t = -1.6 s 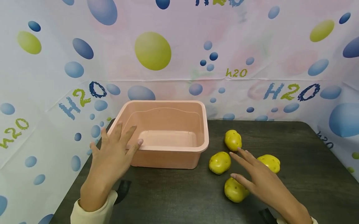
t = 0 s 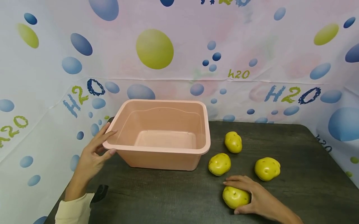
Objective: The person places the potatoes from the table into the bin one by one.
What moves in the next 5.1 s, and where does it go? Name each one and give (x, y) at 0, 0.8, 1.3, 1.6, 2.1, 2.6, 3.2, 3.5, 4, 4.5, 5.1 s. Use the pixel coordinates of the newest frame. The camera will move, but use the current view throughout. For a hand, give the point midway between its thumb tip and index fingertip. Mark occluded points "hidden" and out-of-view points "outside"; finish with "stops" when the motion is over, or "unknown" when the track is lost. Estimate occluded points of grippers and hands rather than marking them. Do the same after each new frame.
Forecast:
yellow potato: (236, 197) (240, 196) (243, 188) (242, 176) (225, 151) (191, 126) (154, 114) (148, 119) (146, 126) (144, 130) (162, 150)
right hand: (227, 197) (230, 196) (233, 188) (234, 174) (216, 151) (183, 126) (145, 114) (137, 119) (138, 126) (138, 126) (145, 120)

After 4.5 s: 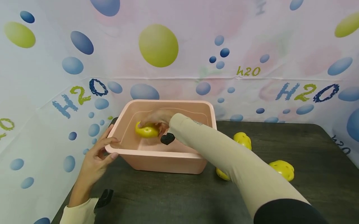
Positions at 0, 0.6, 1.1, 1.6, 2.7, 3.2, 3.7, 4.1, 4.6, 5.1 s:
yellow potato: (148, 130) (166, 151) stops
yellow potato: (223, 174) (223, 174) (223, 174) (223, 174) (223, 174) (223, 174) (229, 170) (231, 171) (233, 174) (234, 174)
right hand: (142, 126) (149, 120) (188, 120) (226, 133) (232, 158) (225, 163) (222, 166) (223, 168) (224, 173) (226, 171)

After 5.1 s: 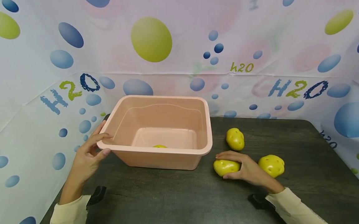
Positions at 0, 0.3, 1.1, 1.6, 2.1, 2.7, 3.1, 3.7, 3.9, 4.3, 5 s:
yellow potato: (227, 167) (229, 167) (232, 162) (230, 160) (228, 150) (206, 135) (187, 122) (165, 110) (159, 110) (148, 113) (141, 119)
right hand: (220, 167) (221, 165) (223, 160) (220, 157) (218, 146) (195, 130) (177, 117) (154, 105) (147, 106) (137, 109) (130, 117)

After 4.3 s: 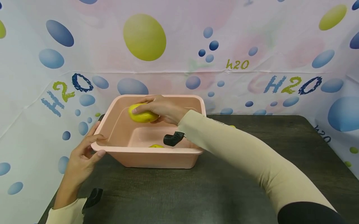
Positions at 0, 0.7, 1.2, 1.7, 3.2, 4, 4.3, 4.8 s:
yellow potato: (143, 113) (137, 120) (161, 132) stops
right hand: (132, 109) (126, 117) (128, 119) (130, 116) (185, 107) (241, 127) (254, 135) (261, 144)

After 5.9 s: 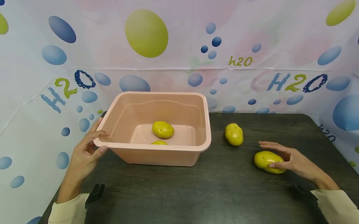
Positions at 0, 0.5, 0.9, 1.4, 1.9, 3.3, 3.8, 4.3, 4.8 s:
yellow potato: (270, 162) (269, 162) (267, 163) (267, 163) (269, 158) (268, 157) (264, 150) (245, 140) (213, 127)
right hand: (265, 154) (262, 158) (259, 162) (259, 160) (262, 154) (261, 148) (255, 142) (235, 134) (202, 122)

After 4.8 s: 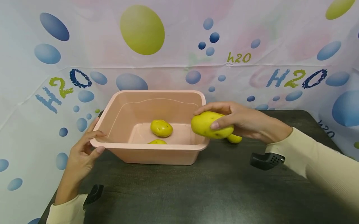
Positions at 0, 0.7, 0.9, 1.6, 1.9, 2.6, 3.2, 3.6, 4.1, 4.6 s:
yellow potato: (212, 125) (166, 112) (155, 110) (141, 119) (134, 132) (141, 141) stops
right hand: (200, 121) (154, 108) (144, 106) (127, 117) (126, 118) (134, 114) (155, 99) (176, 94) (214, 94) (235, 107)

